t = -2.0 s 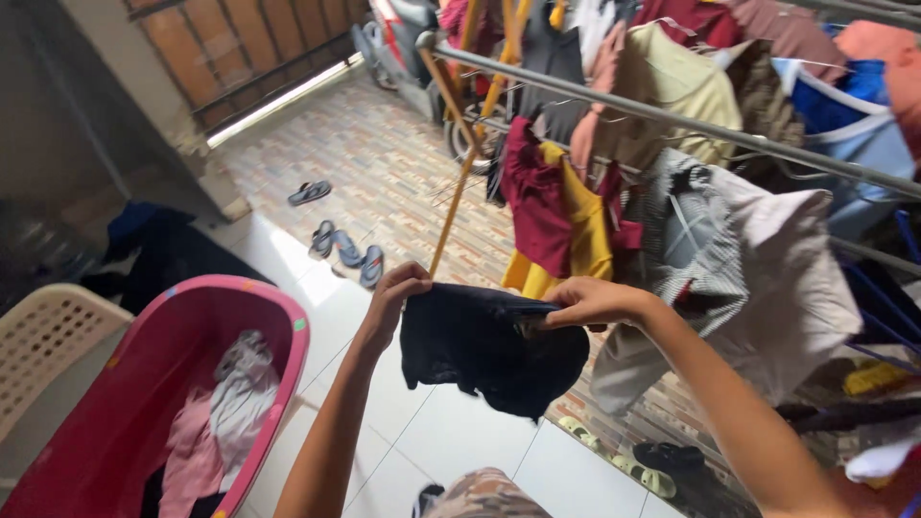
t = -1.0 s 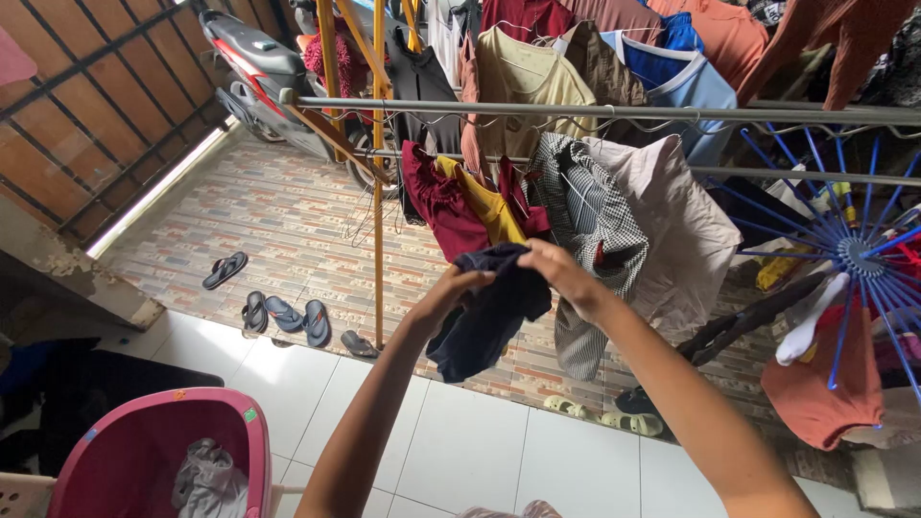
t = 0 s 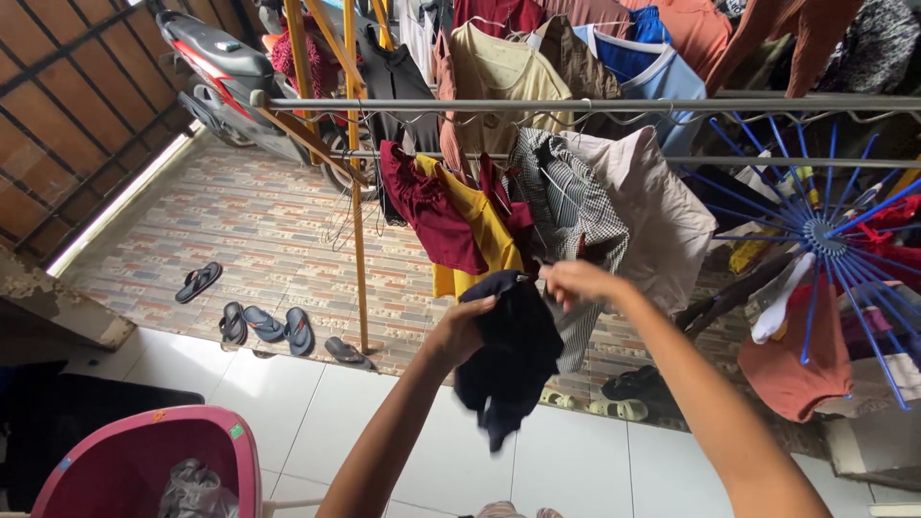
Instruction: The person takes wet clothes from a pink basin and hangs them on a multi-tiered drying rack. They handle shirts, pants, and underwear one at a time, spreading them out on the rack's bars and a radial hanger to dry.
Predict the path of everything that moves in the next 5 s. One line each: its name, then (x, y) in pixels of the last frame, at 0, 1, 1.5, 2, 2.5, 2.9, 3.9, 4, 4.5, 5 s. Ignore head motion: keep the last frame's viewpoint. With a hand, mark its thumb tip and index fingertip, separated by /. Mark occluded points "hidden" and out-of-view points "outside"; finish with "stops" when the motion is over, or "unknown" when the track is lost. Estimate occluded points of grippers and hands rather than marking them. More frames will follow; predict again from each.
dark navy garment: (508, 353) (464, 331) (361, 233) (459, 413) (572, 381) (671, 397) (753, 295) (740, 282) (676, 272) (685, 243)
left hand: (495, 300)/(511, 294) (393, 297)/(393, 303) (365, 344)/(355, 354) (394, 353)/(401, 358) (519, 358)/(523, 360) (662, 357)/(654, 361) (777, 248)/(762, 254) (762, 237)/(745, 245) (653, 258)/(658, 251) (640, 269)/(640, 269)
right hand: (540, 270)/(548, 289) (532, 243)/(536, 247) (480, 266)/(474, 248) (529, 319)/(536, 319) (657, 372)/(660, 369) (757, 382)/(761, 381) (757, 309)/(754, 311) (742, 297)/(739, 301) (689, 259)/(687, 258) (734, 204)/(731, 206)

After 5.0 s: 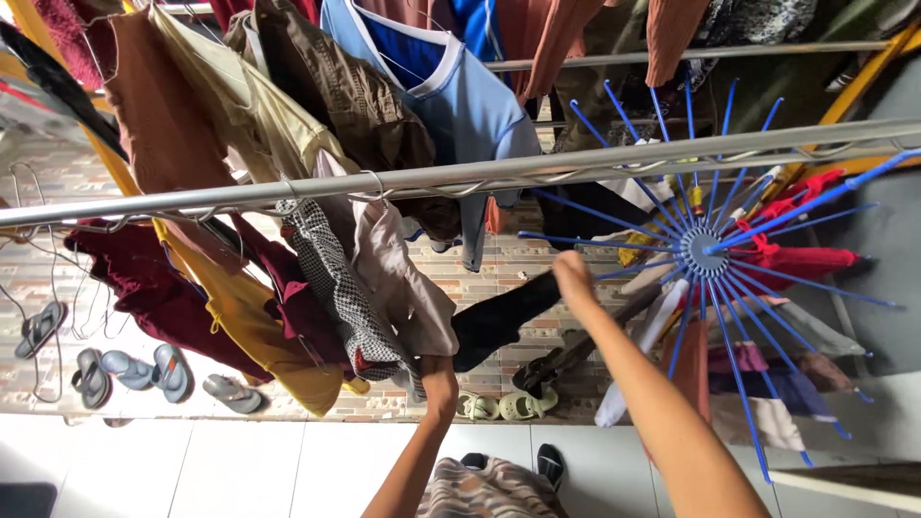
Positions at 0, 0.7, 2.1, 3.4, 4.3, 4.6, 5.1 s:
dark navy garment: (497, 319) (570, 307) (558, 312) stops
left hand: (448, 353)/(448, 353) (544, 284)/(533, 293) (518, 323)/(512, 309) outside outside outside outside
right hand: (554, 263)/(554, 260) (665, 253)/(669, 251) (553, 257)/(553, 254) outside outside outside outside

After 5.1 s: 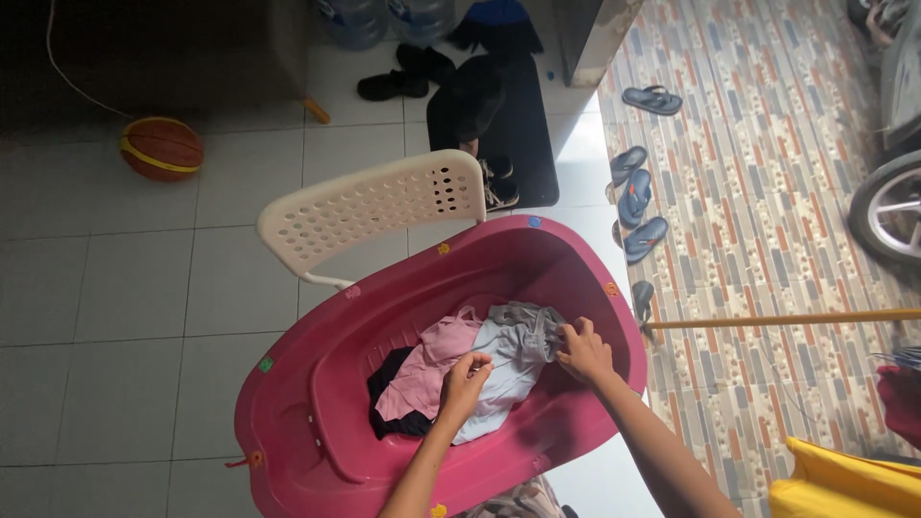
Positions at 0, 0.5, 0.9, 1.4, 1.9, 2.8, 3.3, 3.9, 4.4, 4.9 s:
light grey camisole: (509, 360) (518, 359) (523, 358) (613, 411) outside outside hidden outside outside outside
left hand: (490, 366)/(491, 360) (497, 358)/(498, 353) (512, 349)/(513, 338) (620, 401)/(635, 385) outside outside unknown
right hand: (558, 356)/(560, 334) (564, 355)/(569, 340) (572, 329)/(570, 325) (684, 431)/(671, 423) outside outside unknown

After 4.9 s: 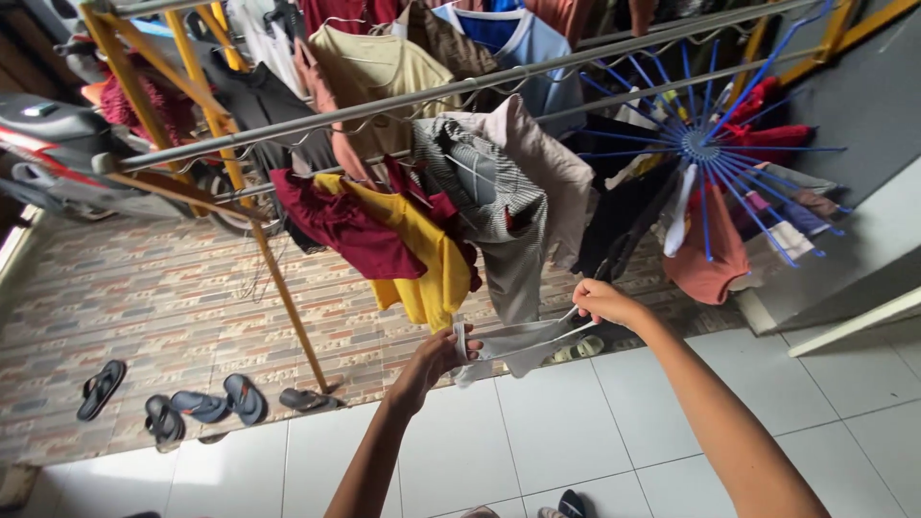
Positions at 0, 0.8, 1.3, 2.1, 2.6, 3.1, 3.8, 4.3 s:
light grey camisole: (515, 347) (710, 318) (684, 262) (600, 163) (587, 153) (608, 145) (628, 150) (619, 159)
left hand: (455, 334)/(473, 326) (697, 281)/(693, 275) (688, 224)/(684, 215) (619, 159)/(596, 167) (608, 158)/(589, 162) (594, 131)/(578, 136) (594, 149)/(594, 154) (608, 135)/(601, 139)
right hand: (574, 299)/(576, 303) (731, 272)/(721, 271) (681, 207)/(670, 214) (593, 141)/(587, 158) (574, 117)/(569, 128) (624, 118)/(619, 134) (663, 135)/(661, 137) (655, 132)/(652, 135)

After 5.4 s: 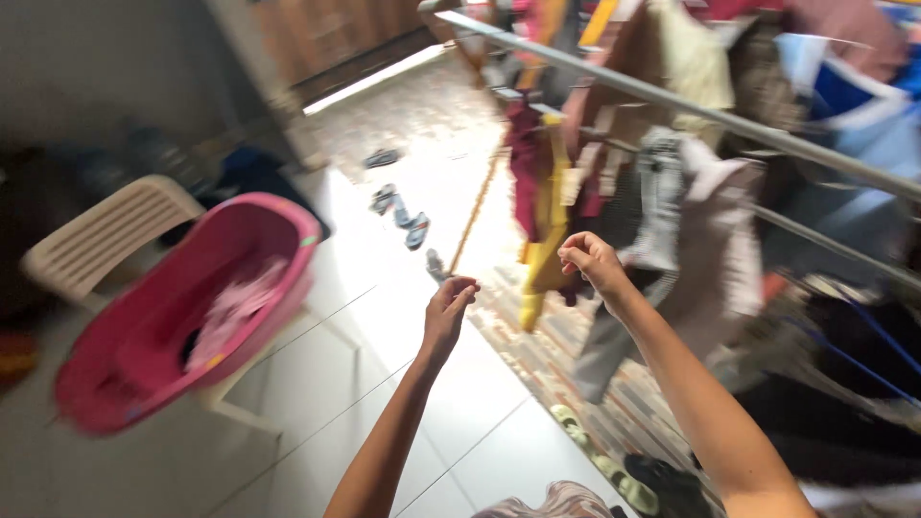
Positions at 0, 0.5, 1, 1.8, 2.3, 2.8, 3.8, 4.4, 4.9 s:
pink camisole: (235, 312) (235, 312) (235, 312) (235, 312) (235, 312) (247, 295) (257, 204) (363, 235) (454, 277)
left hand: (474, 286)/(476, 280) (278, 340)/(280, 333) (210, 306)/(215, 305) (165, 281)/(172, 283) (186, 276)/(192, 279) (203, 275)/(208, 276) (209, 185)/(214, 175) (324, 184)/(331, 192) (385, 186)/(394, 194)
right hand: (560, 250)/(562, 247) (351, 255)/(358, 249) (284, 223)/(287, 222) (240, 234)/(246, 236) (255, 246)/(256, 237) (259, 240)/(259, 240) (186, 192)/(175, 189) (328, 199)/(345, 203) (469, 253)/(476, 253)

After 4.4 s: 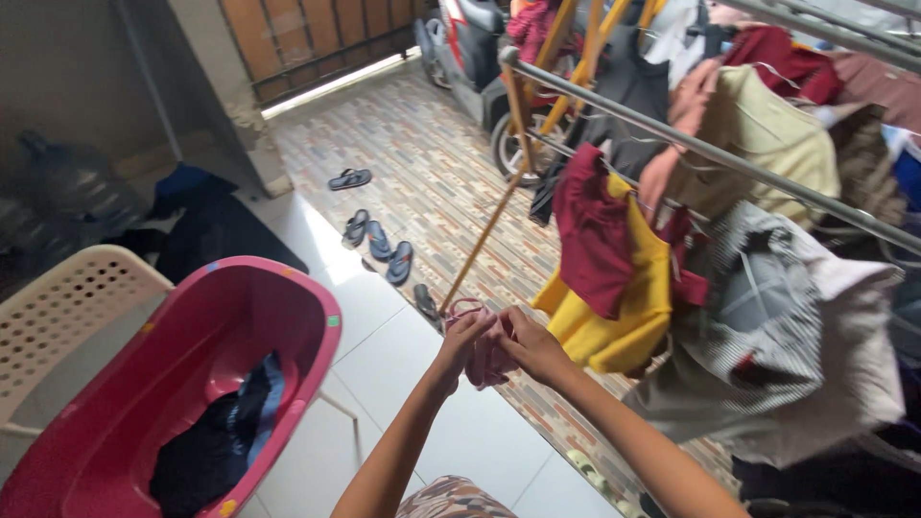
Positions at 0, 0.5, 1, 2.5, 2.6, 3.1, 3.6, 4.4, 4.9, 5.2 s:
pink camisole: (482, 348) (606, 397) (573, 381) (532, 431) (545, 412) (634, 417) outside outside outside outside
left hand: (494, 319)/(496, 325) (578, 318)/(586, 326) (557, 306)/(555, 302) (552, 303)/(566, 298) (558, 308)/(573, 303) (625, 366)/(633, 373) outside outside outside outside
right hand: (486, 331)/(497, 328) (663, 387)/(668, 384) (736, 386)/(731, 381) (687, 345)/(680, 357) (690, 358)/(682, 367) (751, 449)/(738, 450) outside outside outside outside

